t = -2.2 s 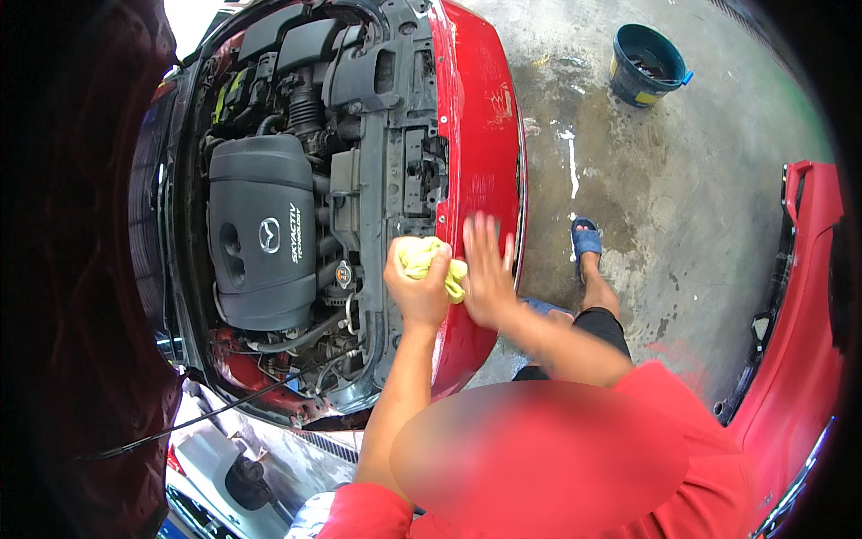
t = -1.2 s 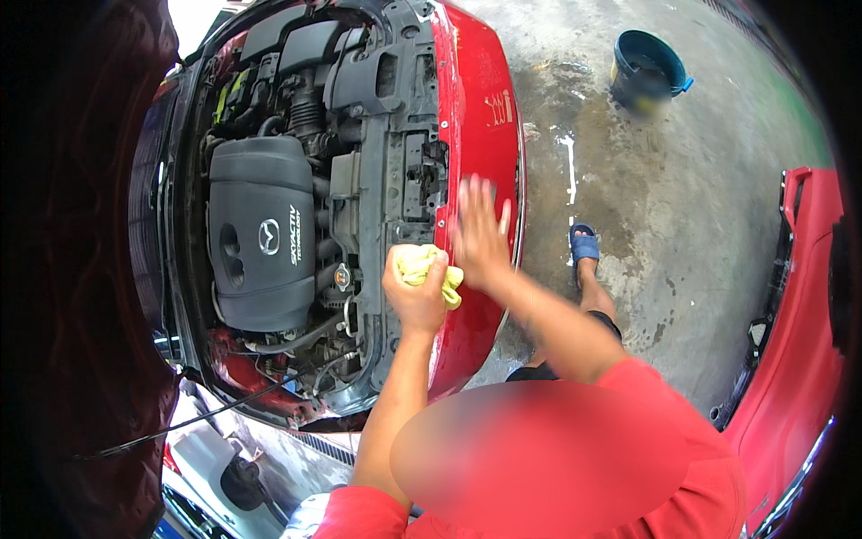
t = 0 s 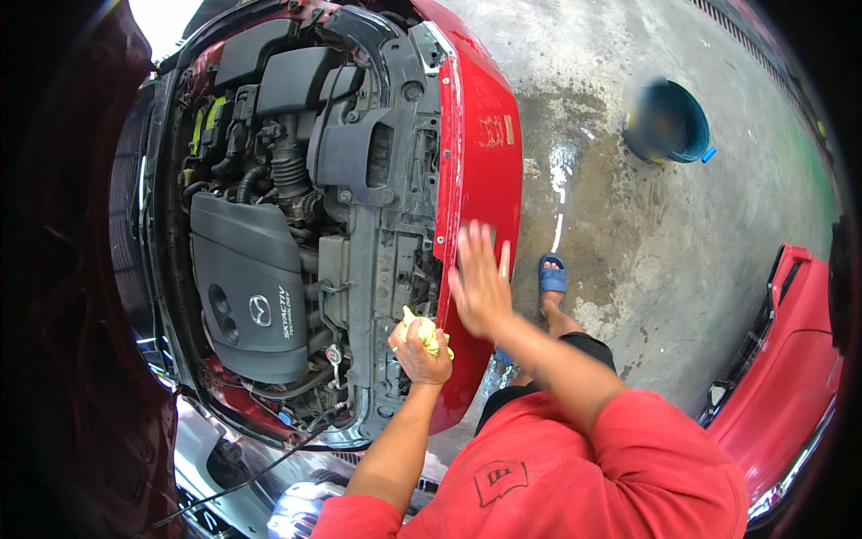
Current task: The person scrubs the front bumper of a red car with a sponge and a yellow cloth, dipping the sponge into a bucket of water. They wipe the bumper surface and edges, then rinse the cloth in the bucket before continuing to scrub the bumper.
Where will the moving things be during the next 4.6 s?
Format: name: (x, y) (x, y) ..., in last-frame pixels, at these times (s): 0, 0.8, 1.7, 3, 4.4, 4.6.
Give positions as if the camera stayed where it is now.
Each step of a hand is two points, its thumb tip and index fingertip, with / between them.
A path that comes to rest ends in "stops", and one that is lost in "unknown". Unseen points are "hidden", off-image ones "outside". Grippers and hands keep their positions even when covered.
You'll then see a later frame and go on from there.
dark gray sanding sponge: (480, 241) (484, 186) (482, 159) hidden hidden hidden
right hand: (452, 277)/(465, 234) (460, 209)/(472, 168) (460, 178)/(470, 138) (484, 201)/(495, 161) (474, 202)/(480, 160) (474, 101)/(484, 73)

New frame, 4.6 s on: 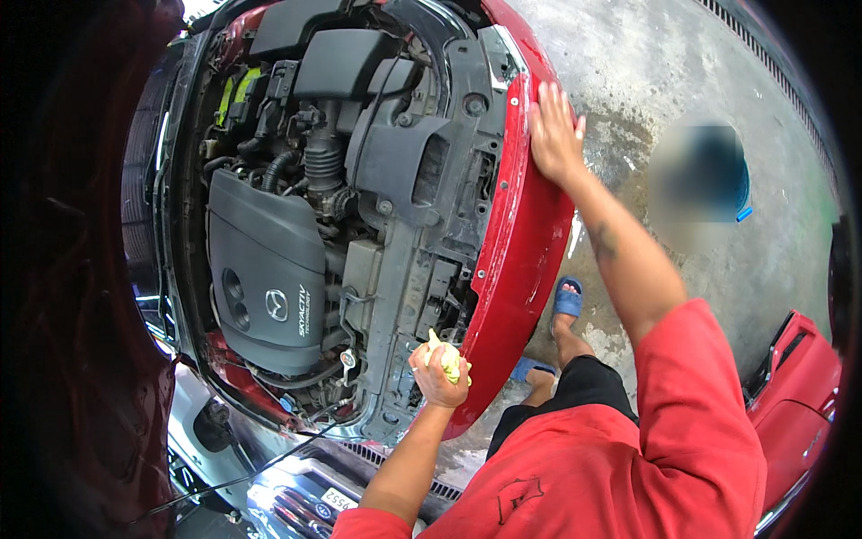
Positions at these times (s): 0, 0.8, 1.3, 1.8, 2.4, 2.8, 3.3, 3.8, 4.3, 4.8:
yellow cloth: (448, 360) (447, 356) (445, 358) (444, 359) (444, 378) (403, 440) (397, 472) (401, 475) (396, 458) (420, 427)
dark gray sanding sponge: hidden hidden hidden hidden (466, 411) (474, 384) (442, 417) (434, 426) (454, 397) (453, 401)
left hand: (462, 360)/(441, 346) (464, 360)/(442, 347) (461, 360)/(440, 348) (460, 358)/(440, 345) (452, 375)/(434, 363) (416, 435)/(407, 428) (410, 468)/(402, 464) (417, 474)/(405, 467) (409, 453)/(404, 449) (430, 426)/(422, 424)
right hand: (527, 127)/(541, 97) (523, 111)/(538, 82) (525, 165)/(539, 128) (553, 111)/(554, 90) (446, 422)/(458, 402) (447, 401)/(467, 383) (422, 430)/(432, 414) (417, 427)/(432, 412) (432, 407)/(448, 390) (451, 373)/(474, 352)

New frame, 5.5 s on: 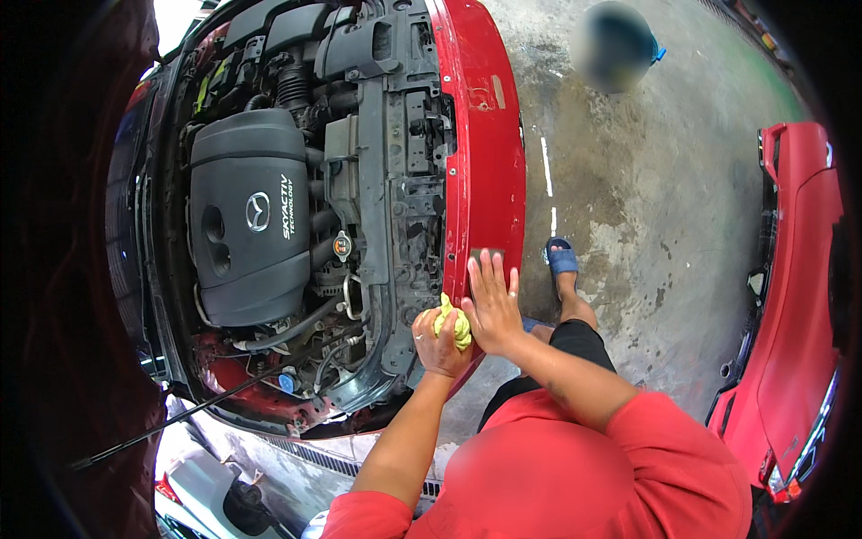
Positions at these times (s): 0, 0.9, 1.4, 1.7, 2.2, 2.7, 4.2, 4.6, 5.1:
yellow cloth: (454, 323) (452, 274) (462, 168) (469, 168) (464, 172) (465, 175) (460, 165) (454, 168) (423, 373)
dark gray sanding sponge: (488, 261) (492, 170) (492, 107) hidden hidden hidden hidden hidden hidden
left hand: (469, 327)/(455, 310) (472, 274)/(452, 254) (480, 173)/(456, 149) (482, 175)/(459, 152) (483, 181)/(459, 156) (484, 181)/(460, 155) (479, 171)/(456, 145) (468, 174)/(446, 154) (430, 358)/(417, 363)
right hand: (464, 274)/(476, 232) (473, 192)/(480, 150) (476, 128)/(477, 92) (457, 36)/(461, 15) (455, 33)/(457, 12) (460, 50)/(462, 25) (495, 102)/(494, 72) (490, 119)/(496, 89) (499, 211)/(515, 176)

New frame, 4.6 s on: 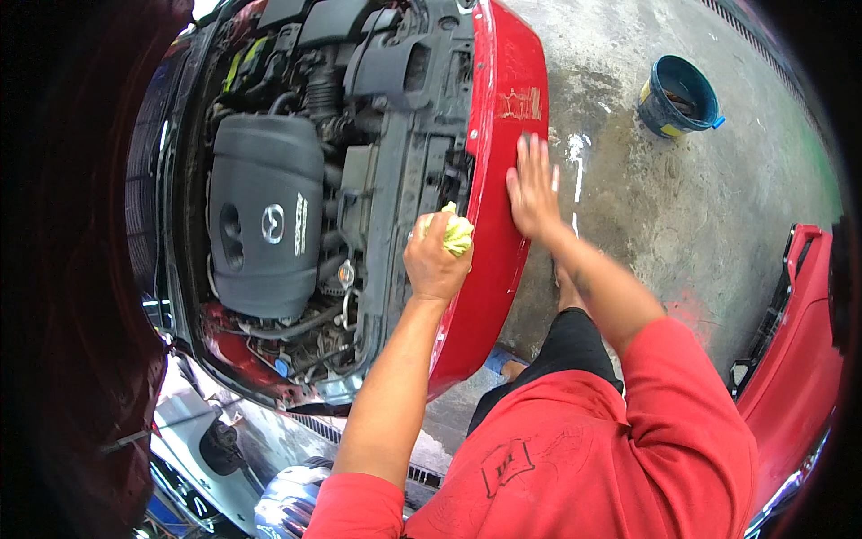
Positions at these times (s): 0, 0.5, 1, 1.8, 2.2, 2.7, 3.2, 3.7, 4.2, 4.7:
yellow cloth: (455, 233) (396, 396) (394, 414) (449, 416) (555, 372) (536, 263) (479, 294) (505, 183) (503, 172) (501, 174)
dark gray sanding sponge: hidden hidden hidden (493, 369) (511, 345) (495, 394) (461, 332) (449, 378) (452, 345) (461, 328)
left hand: (467, 241)/(450, 220) (404, 385)/(392, 387) (401, 403)/(391, 405) (446, 417)/(434, 390) (500, 357)/(508, 339) (502, 384)/(501, 387) (461, 320)/(458, 349) (428, 339)/(442, 376) (433, 300)/(445, 348) (443, 289)/(447, 338)
right hand: (507, 176)/(522, 143) (494, 270)/(516, 241) (469, 325)/(487, 300) (512, 351)/(483, 337) (534, 358)/(494, 351) (508, 269)/(512, 276) (503, 295)/(477, 307) (533, 169)/(509, 195) (535, 160)/(510, 186) (531, 161)/(505, 187)

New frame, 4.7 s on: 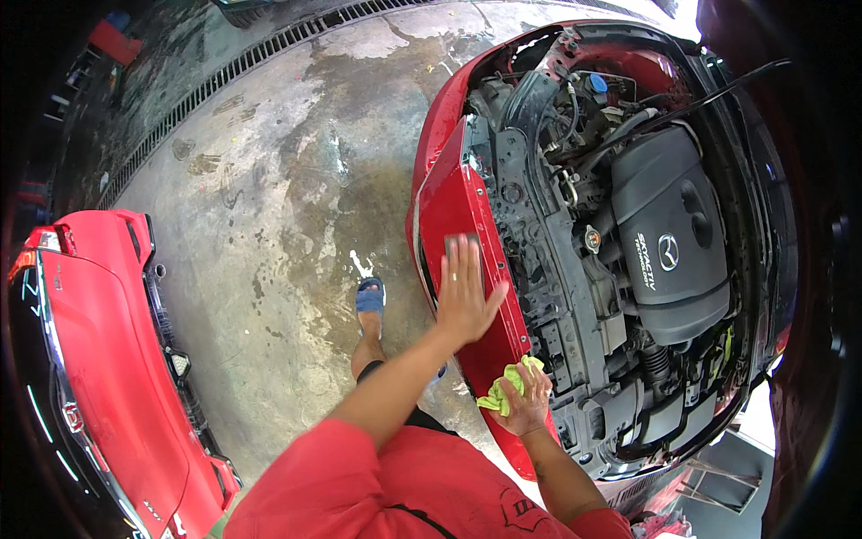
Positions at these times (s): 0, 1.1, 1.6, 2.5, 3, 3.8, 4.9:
yellow cloth: (506, 385) (504, 383) (506, 385) (506, 383) (502, 377) (506, 382) (482, 314)
dark gray sanding sponge: (462, 249) (431, 220) (462, 252) (462, 304) (416, 208) (423, 217) (440, 193)
left hand: (502, 276)/(468, 233) (478, 247)/(438, 216) (504, 271)/(465, 230) (491, 324)/(461, 284) (461, 240)/(422, 212) (468, 249)/(432, 214) (473, 215)/(448, 173)
right hand: (490, 406)/(499, 381) (487, 405)/(497, 379) (490, 407)/(499, 381) (490, 406)/(498, 379) (485, 400)/(497, 373) (498, 396)/(503, 374) (468, 331)/(482, 304)

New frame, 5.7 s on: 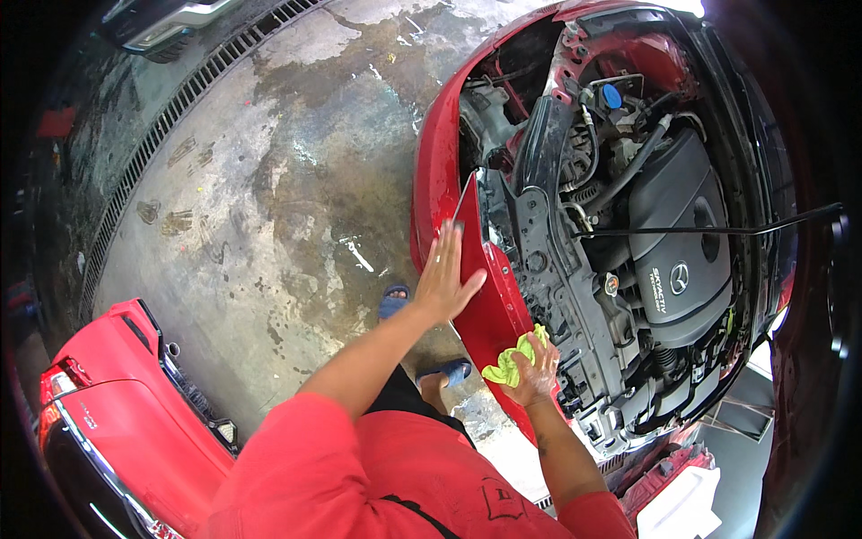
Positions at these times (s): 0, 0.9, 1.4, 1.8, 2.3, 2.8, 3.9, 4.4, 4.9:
yellow cloth: (512, 360) (509, 358) (511, 359) (515, 357) (512, 342) (512, 383) (423, 497) (434, 510) (423, 538)
dark gray sanding sponge: (454, 234) (458, 190) (448, 254) (449, 279) (455, 304) hidden hidden hidden hidden
left hand: (484, 260)/(457, 213) (501, 229)/(462, 188) (477, 291)/(454, 244) (475, 312)/(446, 273) (454, 329)/(457, 292) (372, 388)/(361, 368) (417, 502)/(430, 491) outside outside
right hand: (502, 375)/(513, 352) (499, 376)/(509, 350) (501, 378)/(511, 353) (502, 376)/(512, 352) (504, 359)/(515, 335) (503, 384)/(517, 377) (401, 506)/(441, 484) (427, 511)/(447, 508) outside/(432, 537)

